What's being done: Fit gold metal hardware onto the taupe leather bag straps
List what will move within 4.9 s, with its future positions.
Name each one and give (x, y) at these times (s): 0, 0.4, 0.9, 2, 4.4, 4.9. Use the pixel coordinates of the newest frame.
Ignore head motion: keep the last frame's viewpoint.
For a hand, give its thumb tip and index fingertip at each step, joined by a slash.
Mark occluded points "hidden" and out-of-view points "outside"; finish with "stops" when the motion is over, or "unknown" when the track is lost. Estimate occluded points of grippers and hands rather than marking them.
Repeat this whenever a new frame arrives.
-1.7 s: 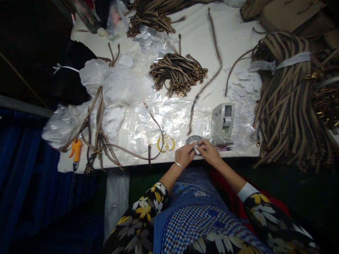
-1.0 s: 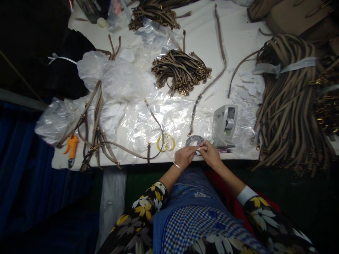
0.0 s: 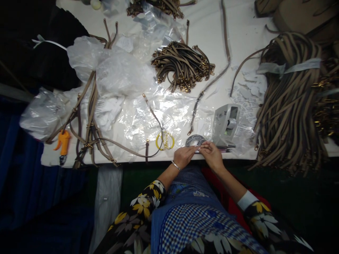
coiled taupe strap in clear sleeve: (195, 143) (194, 143) (197, 147) (195, 142) outside hidden
white paper strip: (198, 150) (198, 150) (199, 152) (197, 146) outside hidden
right hand: (199, 147)/(202, 145) (199, 145)/(196, 143) (191, 132)/(189, 135) (195, 137)/(193, 139) outside unknown

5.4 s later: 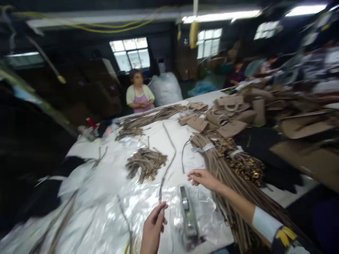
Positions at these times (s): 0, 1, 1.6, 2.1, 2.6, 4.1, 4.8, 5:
long taupe strap in clear sleeve: (171, 164) (164, 174) (159, 228) outside outside (141, 229) outside (144, 229)
right hand: (189, 178)/(188, 178) (146, 209)/(149, 210) (160, 168)/(158, 169) (122, 245)/(119, 253) outside outside outside outside

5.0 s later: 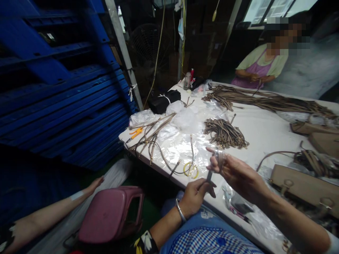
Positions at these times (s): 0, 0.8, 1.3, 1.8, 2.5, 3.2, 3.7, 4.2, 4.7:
long taupe strap in clear sleeve: (213, 166) (213, 165) (212, 174) (240, 168) (242, 166) (230, 196) (253, 179) (261, 188) (256, 195)
left hand: (211, 183)/(217, 190) (212, 185)/(217, 186) (208, 162)/(208, 175) (234, 168)/(236, 160) (237, 177)/(234, 185) (215, 180)/(221, 179) (245, 171)/(253, 178) (261, 184)/(259, 189) (261, 197)/(255, 195)
right hand: (224, 156)/(210, 155) (225, 158)/(213, 162) (216, 183)/(210, 177) unknown

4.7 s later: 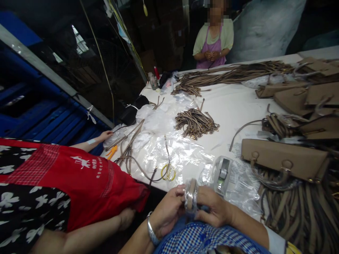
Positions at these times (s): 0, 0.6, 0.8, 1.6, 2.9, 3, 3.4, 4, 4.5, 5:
long taupe strap in clear sleeve: (191, 195) (202, 202) (199, 191) (198, 175) (195, 165) (194, 164) (188, 154) (190, 159) (196, 163) (194, 162)
white paper strip: hidden hidden hidden hidden (215, 148) (217, 149) (205, 145) (201, 173) (199, 176) (199, 176)
left hand: (195, 196)/(196, 193) (204, 188)/(205, 183) (200, 179)/(201, 170) (194, 167)/(200, 161) (198, 168)/(199, 166) (198, 167)/(198, 166) (190, 157)/(192, 155) (192, 162)/(195, 162) (198, 171)/(200, 167) (192, 170)/(194, 163)
right hand: (197, 220)/(182, 202) (204, 208)/(189, 204) (204, 199)/(190, 192) (201, 181)/(205, 191) (217, 139)/(220, 138) (217, 140)/(219, 138) (208, 147)/(207, 151) (204, 169)/(201, 172) (198, 170)/(199, 176) (196, 166)/(191, 171)

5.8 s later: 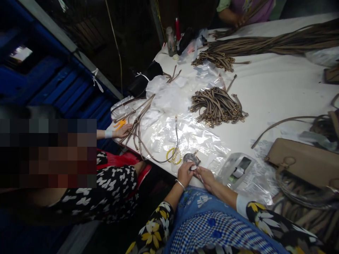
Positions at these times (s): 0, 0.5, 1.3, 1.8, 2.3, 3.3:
white paper strip: (194, 168) (198, 170) (193, 162) (192, 162) (191, 163) (189, 162)
left hand: (192, 171)/(196, 164) (194, 169)/(195, 162) (190, 166)/(192, 159) (190, 163)/(191, 159) (189, 161)/(191, 160) (185, 156)/(184, 155)
right hand: (194, 164)/(192, 164) (199, 171)/(195, 170) (193, 162)/(192, 163) (193, 163)/(194, 165) (191, 162)/(193, 165) (196, 167)/(198, 168)

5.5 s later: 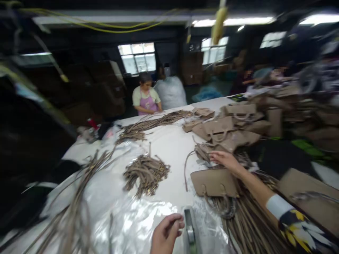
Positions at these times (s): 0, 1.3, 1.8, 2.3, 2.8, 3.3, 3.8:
clear plastic sleeve: hidden hidden hidden hidden (142, 225) outside hidden
right hand: (213, 154)/(211, 154) (114, 223)/(109, 237) (118, 203)/(115, 209) outside outside outside outside

